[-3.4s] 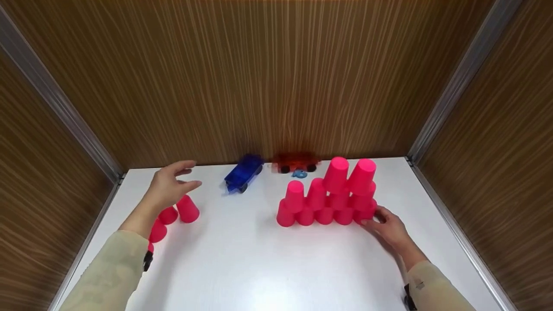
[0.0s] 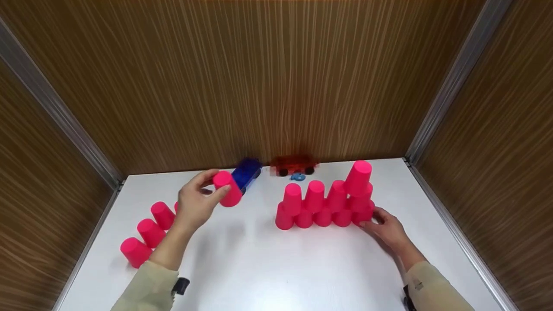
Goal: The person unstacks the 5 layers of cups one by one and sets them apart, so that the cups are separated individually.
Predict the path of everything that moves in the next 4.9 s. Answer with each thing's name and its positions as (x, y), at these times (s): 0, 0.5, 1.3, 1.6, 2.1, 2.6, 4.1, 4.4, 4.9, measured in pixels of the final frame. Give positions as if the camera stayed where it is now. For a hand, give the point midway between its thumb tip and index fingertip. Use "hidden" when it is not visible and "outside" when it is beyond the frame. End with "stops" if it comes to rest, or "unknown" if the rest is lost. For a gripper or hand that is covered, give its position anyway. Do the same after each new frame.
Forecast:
pink plastic cup: (227, 188) (193, 205) (172, 227) (171, 232) (173, 233) stops
left hand: (229, 176) (193, 194) (170, 216) (171, 220) (171, 222) (172, 223) (171, 218) (174, 204) (256, 166)

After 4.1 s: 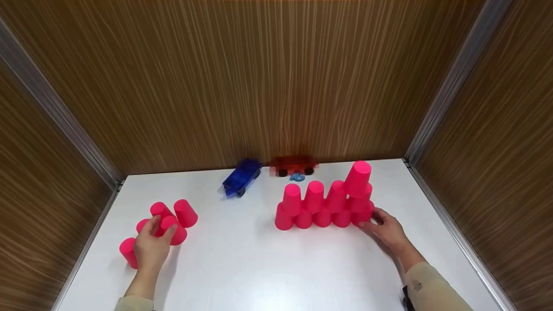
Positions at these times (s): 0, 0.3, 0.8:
left hand: (171, 219) (173, 204) (255, 166)

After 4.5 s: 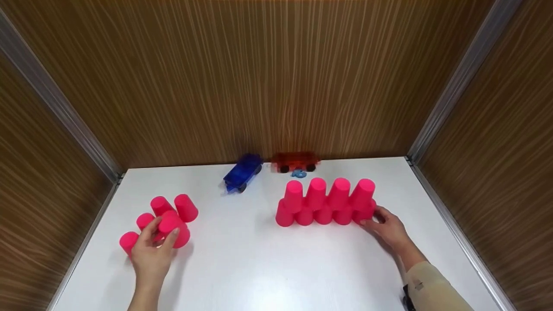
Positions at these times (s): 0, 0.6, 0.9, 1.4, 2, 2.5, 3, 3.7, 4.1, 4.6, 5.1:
pink plastic cup: (175, 231) (166, 243) (163, 246) stops
left hand: (173, 218) (164, 231) (161, 234) (159, 236) (159, 235) (158, 235) (156, 234) (185, 201) (254, 182) (297, 181) (299, 185)

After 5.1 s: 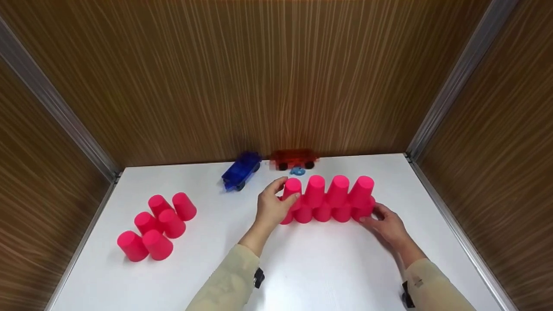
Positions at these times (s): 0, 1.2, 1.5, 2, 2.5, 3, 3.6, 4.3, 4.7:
pink plastic cup: (292, 194) (213, 203) (208, 208) stops
left hand: (297, 183) (215, 194) (209, 199) (208, 201) (207, 201) (207, 200) (206, 190) (285, 162) (319, 169)

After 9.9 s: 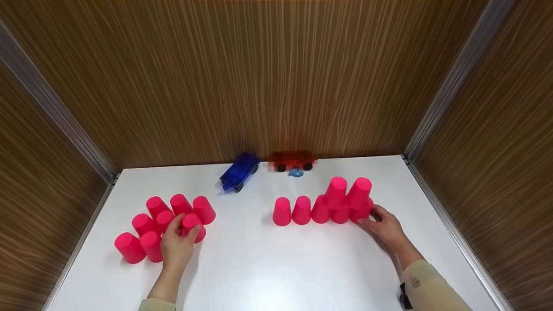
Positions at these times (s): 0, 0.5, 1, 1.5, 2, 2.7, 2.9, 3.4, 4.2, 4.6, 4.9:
pink plastic cup: (335, 193) (335, 193) (335, 193) (335, 193) (335, 193) (336, 193) (336, 193) (315, 188) (246, 208) (217, 227) (198, 242)
left hand: (195, 218) (194, 217) (205, 200) (277, 173) (335, 171) (345, 180) (346, 180) (324, 174) (250, 196) (218, 215) (199, 228)

